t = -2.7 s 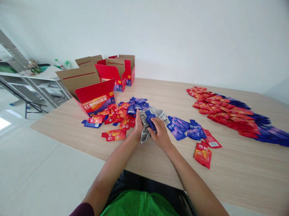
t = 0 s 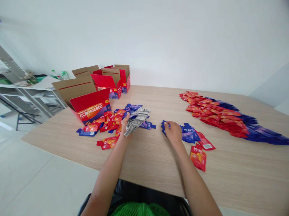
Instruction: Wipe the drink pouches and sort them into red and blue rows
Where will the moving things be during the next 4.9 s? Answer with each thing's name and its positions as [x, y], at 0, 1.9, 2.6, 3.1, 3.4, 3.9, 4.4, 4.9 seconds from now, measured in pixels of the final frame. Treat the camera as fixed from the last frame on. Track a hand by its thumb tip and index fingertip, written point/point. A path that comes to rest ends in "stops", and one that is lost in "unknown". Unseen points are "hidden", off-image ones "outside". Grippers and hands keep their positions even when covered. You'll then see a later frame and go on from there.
gray striped cloth: [137, 121] [148, 138] [145, 133] [151, 141] [147, 137] [143, 127] [150, 141] [143, 126]
blue drink pouch: [167, 128] [156, 129] [153, 126] [157, 125] [151, 126] [148, 127] [151, 126] [143, 125]
left hand: [129, 110]/[136, 109] [154, 125]/[158, 124] [143, 117]/[152, 118] [151, 121]/[161, 122] [141, 117]/[154, 118] [128, 114]/[144, 112] [145, 121]/[154, 120] [130, 113]/[145, 113]
right hand: [166, 123]/[167, 123] [155, 125]/[155, 124] [153, 128]/[149, 125] [155, 126]/[153, 123] [148, 130]/[148, 122] [147, 133]/[145, 123] [149, 129]/[147, 122] [148, 132]/[141, 127]

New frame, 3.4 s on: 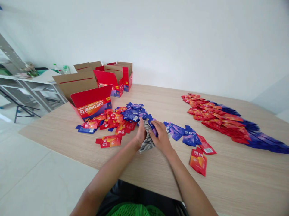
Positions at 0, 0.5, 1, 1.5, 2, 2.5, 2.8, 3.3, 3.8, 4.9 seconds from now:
gray striped cloth: [147, 138] [144, 127] [150, 141] [145, 126] [145, 125] [144, 124] [143, 124] [145, 128] [144, 128] [144, 132]
blue drink pouch: [153, 127] [150, 128] [152, 127] [144, 126] [148, 127] [148, 130] [152, 131] [151, 129] [151, 129] [152, 127]
left hand: [142, 116]/[156, 119] [130, 113]/[146, 112] [146, 121]/[156, 120] [131, 112]/[147, 112] [140, 114]/[151, 116] [139, 115]/[148, 115] [138, 114]/[146, 114] [143, 117]/[151, 118] stops
right hand: [150, 131]/[150, 122] [148, 133]/[147, 123] [151, 130]/[149, 122] [149, 133]/[143, 127] [147, 135]/[145, 122] [151, 135]/[143, 128] [151, 129]/[150, 122] [155, 131]/[149, 122] [155, 131]/[149, 121] [156, 129]/[151, 121]

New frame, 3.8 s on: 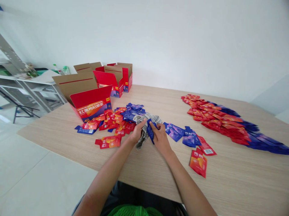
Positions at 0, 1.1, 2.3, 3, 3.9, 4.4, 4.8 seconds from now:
gray striped cloth: [144, 129] [144, 133] [150, 143] [146, 130] [147, 136] [152, 143] [151, 142]
blue drink pouch: [151, 130] [152, 128] [155, 126] [151, 128] [155, 124] [161, 122] [159, 123]
left hand: [147, 119]/[152, 119] [144, 119]/[152, 119] [153, 125]/[159, 124] [141, 118]/[152, 119] [141, 117]/[152, 120] [162, 137]/[162, 129] [162, 133]/[160, 127]
right hand: [154, 132]/[149, 121] [155, 130]/[151, 121] [155, 130]/[155, 123] [151, 131]/[148, 129] [154, 128]/[154, 122] [159, 126]/[163, 120] [165, 123]/[162, 120]

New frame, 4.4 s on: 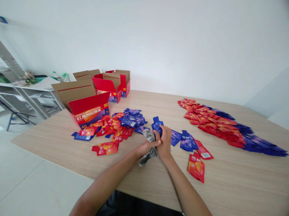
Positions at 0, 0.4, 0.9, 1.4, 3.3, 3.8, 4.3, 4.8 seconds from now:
gray striped cloth: [149, 148] [149, 147] [140, 130] [145, 135] [143, 143] [144, 145] [146, 148] [139, 130]
blue drink pouch: [175, 137] [175, 137] [168, 134] [168, 134] [147, 128] [140, 129] [143, 130] [140, 132]
left hand: [159, 142]/[159, 134] [159, 138]/[157, 132] [133, 116]/[137, 116] [143, 125]/[145, 123] [144, 125]/[152, 125] unknown
right hand: [156, 131]/[159, 125] [162, 128]/[159, 124] [167, 136]/[172, 130] [163, 139]/[170, 133] [148, 135]/[146, 126] [141, 142]/[142, 128] [146, 138]/[145, 126] [146, 140]/[141, 130]

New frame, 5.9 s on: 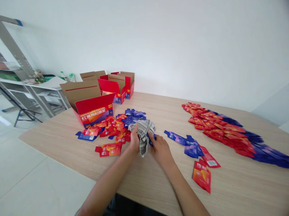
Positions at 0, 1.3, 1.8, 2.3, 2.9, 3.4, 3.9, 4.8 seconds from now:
gray striped cloth: [143, 133] [153, 152] [143, 141] [151, 153] [144, 133] [151, 154] [148, 137] [143, 130]
blue drink pouch: [149, 139] [162, 138] [150, 134] [155, 133] [143, 133] [152, 131] [143, 128] hidden
left hand: [138, 124]/[147, 124] [155, 133]/[163, 135] [137, 122]/[147, 123] [149, 128]/[158, 128] [129, 122]/[141, 118] [156, 134]/[160, 131] [141, 121]/[145, 120] [136, 120]/[146, 119]
right hand: [154, 144]/[148, 132] [160, 132]/[167, 129] [149, 142]/[149, 133] [156, 142]/[157, 131] [145, 146]/[144, 134] [154, 140]/[150, 130] [166, 132]/[164, 128] [168, 141]/[174, 137]

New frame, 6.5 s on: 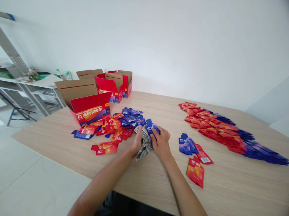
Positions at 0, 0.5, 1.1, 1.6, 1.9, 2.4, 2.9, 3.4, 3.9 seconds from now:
gray striped cloth: [145, 144] [143, 140] [140, 136] [141, 140] [146, 148] [140, 137] [140, 134] [147, 144] [146, 143]
blue drink pouch: [152, 130] [147, 133] [142, 139] [143, 140] [147, 137] [140, 135] [150, 132] [156, 129] [152, 130]
right hand: [152, 135]/[151, 128] [147, 141]/[145, 130] [139, 151]/[145, 129] [144, 152]/[148, 131] [151, 147]/[154, 129] [142, 145]/[144, 131] [153, 135]/[152, 130] [156, 133]/[157, 129] [155, 135]/[153, 131]

